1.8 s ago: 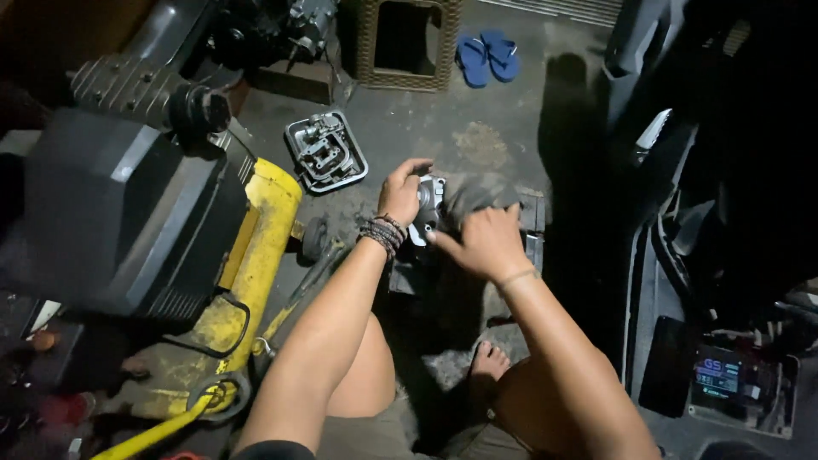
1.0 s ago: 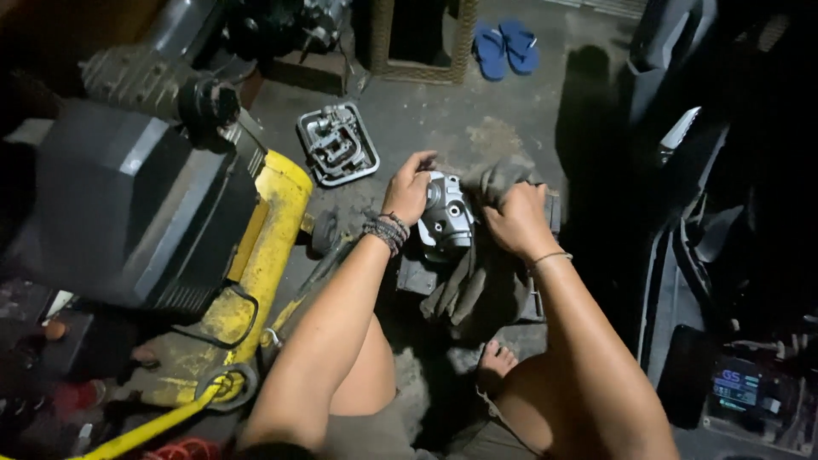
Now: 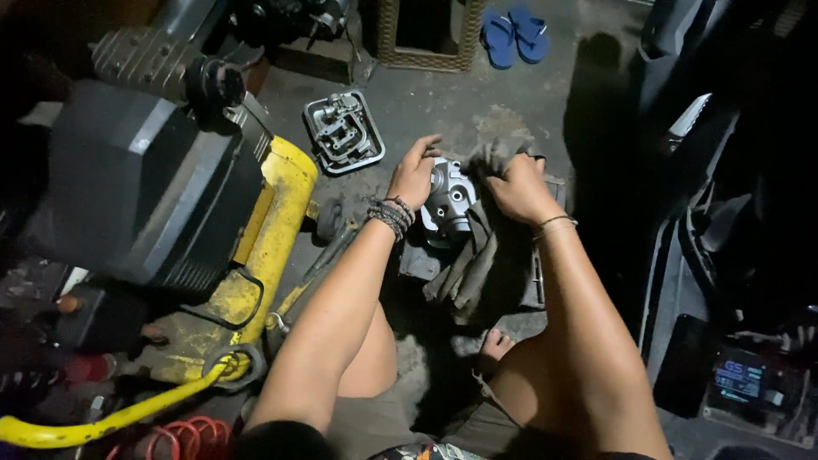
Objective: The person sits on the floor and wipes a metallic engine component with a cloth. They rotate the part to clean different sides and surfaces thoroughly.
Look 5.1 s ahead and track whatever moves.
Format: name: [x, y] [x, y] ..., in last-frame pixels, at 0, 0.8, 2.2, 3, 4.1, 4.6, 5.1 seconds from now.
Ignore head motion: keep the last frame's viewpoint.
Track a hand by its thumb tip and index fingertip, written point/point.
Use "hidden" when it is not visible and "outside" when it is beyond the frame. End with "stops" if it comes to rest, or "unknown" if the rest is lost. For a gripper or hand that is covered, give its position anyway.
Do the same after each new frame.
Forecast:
grey cloth rag: [483, 243] [481, 248] [491, 241] [498, 199] [481, 202] [477, 203] [483, 179]
left hand: [426, 160]/[440, 134] [428, 161]/[443, 140] [429, 162]/[437, 144] [428, 161]/[435, 145] [430, 157]/[429, 147] [438, 156]/[426, 158] [422, 159]/[408, 161]
right hand: [491, 173]/[508, 195] [480, 192]/[489, 188] [499, 183]/[499, 188] [487, 212]/[511, 234] [472, 203]/[493, 222] [472, 213]/[489, 226] [461, 203]/[477, 217]

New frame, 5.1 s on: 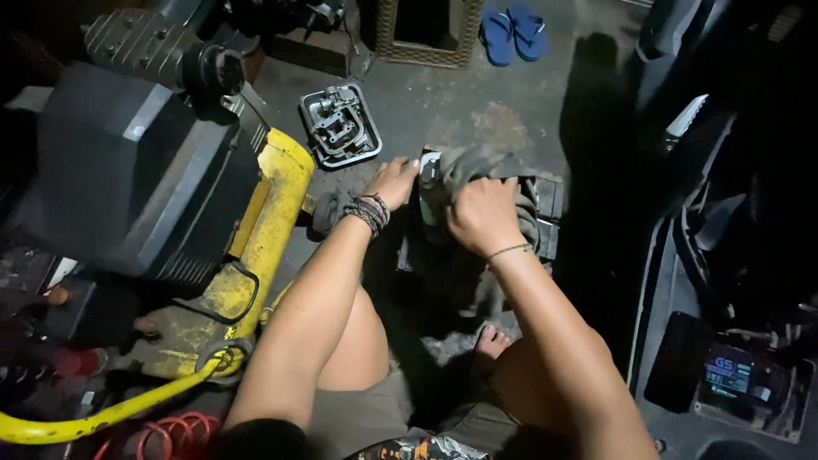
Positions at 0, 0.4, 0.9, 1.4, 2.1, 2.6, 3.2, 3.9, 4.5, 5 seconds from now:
grey cloth rag: [478, 179] [469, 170] [477, 167] [469, 185] [474, 167] [476, 158] [477, 180] [477, 173] [494, 195] [489, 186]
silver engine cylinder head: [432, 192] [424, 181] [423, 176] [428, 178] [429, 170] [425, 174] [433, 172] [434, 166] [440, 189] [434, 193]
left hand: [418, 159]/[403, 161] [418, 162]/[414, 160] [415, 171]/[405, 160] [406, 171]/[397, 153] [411, 179]/[412, 161] [420, 186]/[425, 161] [428, 189]/[425, 163] [426, 177]/[427, 153] [416, 174]/[422, 157] [419, 171]/[423, 165]
right hand: [457, 203]/[472, 216] [443, 197]/[458, 201] [438, 196]/[458, 206] [452, 215]/[458, 222] [450, 196]/[450, 202] [447, 189]/[456, 187] [455, 217]/[468, 219] [453, 200]/[458, 201] [458, 217]/[485, 239] [454, 209]/[479, 229]

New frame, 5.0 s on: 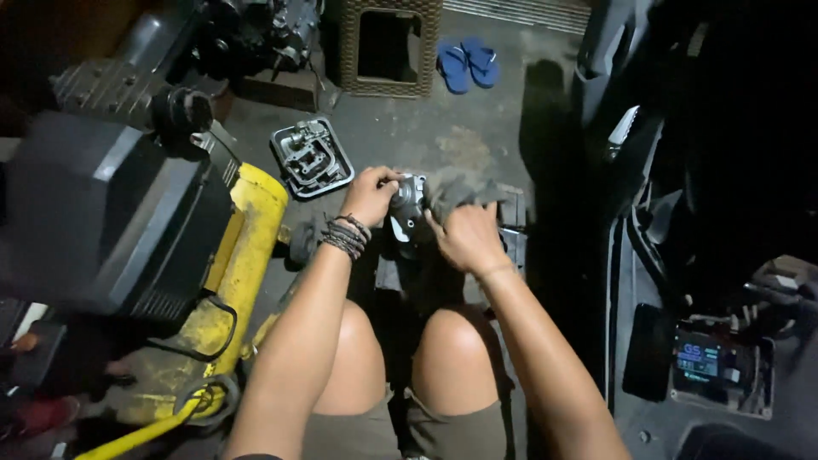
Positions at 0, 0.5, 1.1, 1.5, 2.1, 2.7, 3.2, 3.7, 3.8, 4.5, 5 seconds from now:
grey cloth rag: [461, 194] [463, 190] [458, 165] [472, 184] [465, 184] [450, 185] [453, 175] [444, 193] [445, 205] [448, 188] [456, 183]
silver engine cylinder head: [412, 207] [413, 201] [412, 200] [424, 198] [416, 203] [407, 195] [409, 196] [404, 188] [416, 188] [406, 199] [410, 202]
right hand: [430, 218]/[456, 236] [435, 211]/[456, 223] [435, 192]/[452, 198] [455, 198]/[461, 186] [431, 206]/[463, 217] [429, 224]/[447, 224] [430, 201]/[454, 213] [433, 233]/[437, 230] [425, 242]/[430, 238] [426, 228]/[444, 223] [419, 206]/[444, 217]

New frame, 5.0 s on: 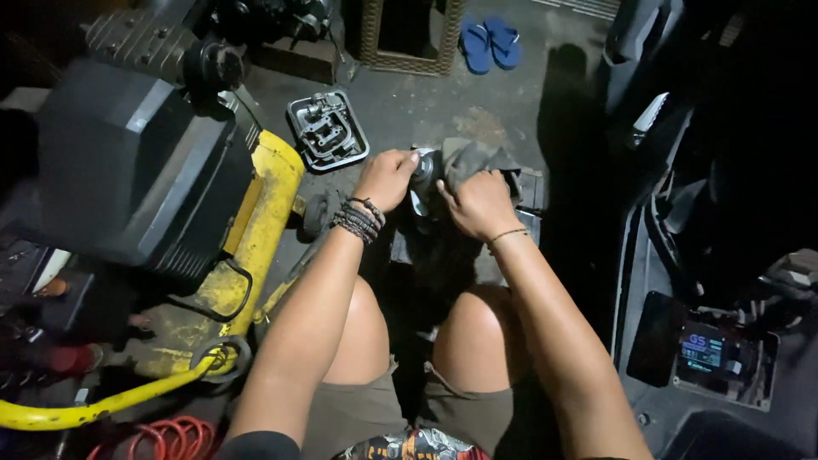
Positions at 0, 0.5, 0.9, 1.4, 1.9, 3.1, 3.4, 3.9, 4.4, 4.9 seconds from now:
grey cloth rag: [476, 164] [462, 161] [487, 171] [475, 161] [491, 176] [497, 175] [496, 192] [492, 176] [477, 161] [483, 157]
silver engine cylinder head: [427, 183] [424, 179] [437, 187] [429, 185] [436, 192] [439, 189] [447, 184] [440, 182] [426, 187] [433, 173]
left hand: [416, 156]/[416, 163] [423, 155]/[419, 140] [422, 152]/[421, 144] [424, 147]/[423, 142] [422, 150]/[419, 144] [419, 150]/[418, 158] [423, 144]/[420, 165] [422, 156]/[420, 160] [405, 174]/[411, 163] [417, 168]/[423, 159]
right hand: [437, 186]/[461, 198] [435, 185]/[454, 194] [457, 190]/[474, 207] [446, 180]/[463, 191] [459, 190]/[477, 212] [458, 192]/[481, 212] [461, 211]/[470, 216] [455, 193]/[467, 195] [438, 177]/[461, 190] [445, 178]/[468, 192]

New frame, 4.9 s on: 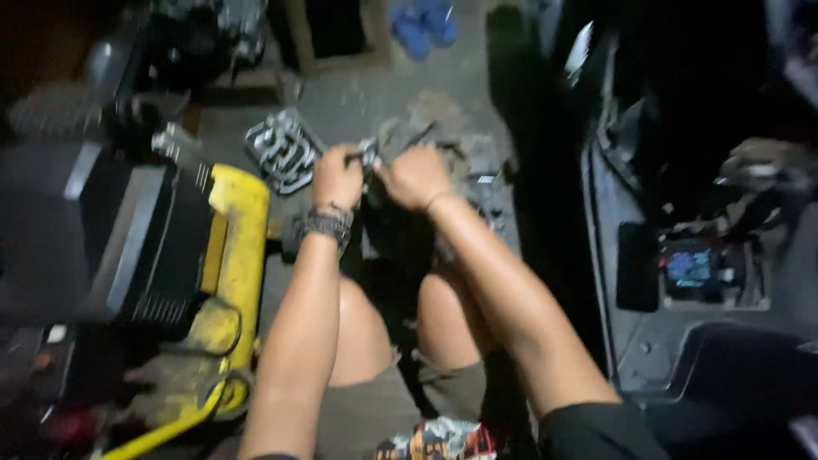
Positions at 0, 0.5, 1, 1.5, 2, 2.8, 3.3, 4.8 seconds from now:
grey cloth rag: [412, 141] [399, 156] [401, 184] [410, 192] [414, 152] [412, 175] [399, 167] [390, 153]
silver engine cylinder head: [372, 166] [360, 175] [392, 154] [400, 160] [371, 172] [383, 174] [366, 173] [359, 170]
left hand: [354, 164]/[359, 155] [341, 164]/[358, 156] [338, 165]/[351, 154] [345, 174]/[356, 159] stops
right hand: [379, 167]/[407, 177] [380, 197]/[396, 195] [385, 221]/[396, 219] [388, 236]/[407, 235] [378, 176]/[406, 184] [371, 205]/[408, 211] [370, 199]/[400, 204] [368, 184]/[393, 188]

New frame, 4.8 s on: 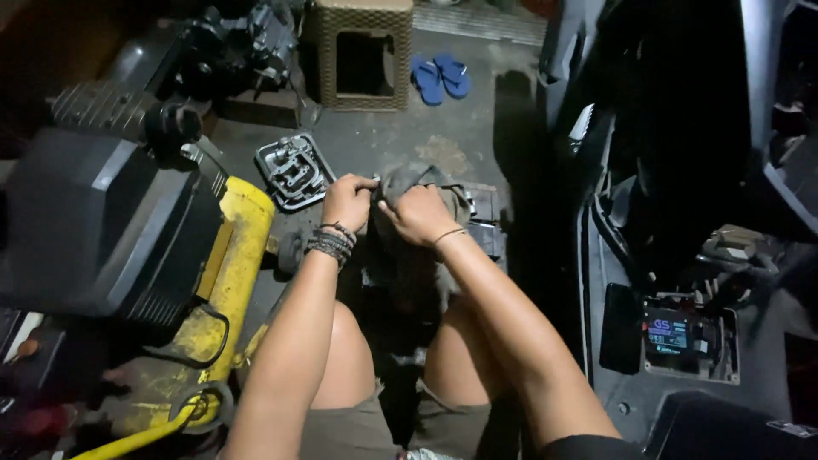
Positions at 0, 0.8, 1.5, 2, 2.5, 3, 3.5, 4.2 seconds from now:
grey cloth rag: [412, 183] [447, 210] [437, 215] [426, 210] [443, 213] [450, 237] [464, 239] [451, 284]
silver engine cylinder head: [378, 194] [405, 204] [401, 206] [392, 204] [405, 206] [417, 204] stops
left hand: [362, 193]/[375, 185] [360, 195]/[372, 188] [363, 191]/[360, 160] [367, 190]/[366, 161] [375, 193]/[374, 165] [382, 192]/[381, 165] [414, 216]/[422, 195] [423, 251]/[429, 260]
right hand: [387, 209]/[409, 215] [432, 206]/[458, 239] [399, 236]/[434, 255] [390, 233]/[427, 244] [408, 235]/[430, 245] [436, 247]/[432, 225] [536, 195]/[498, 189] [473, 266]/[486, 277]

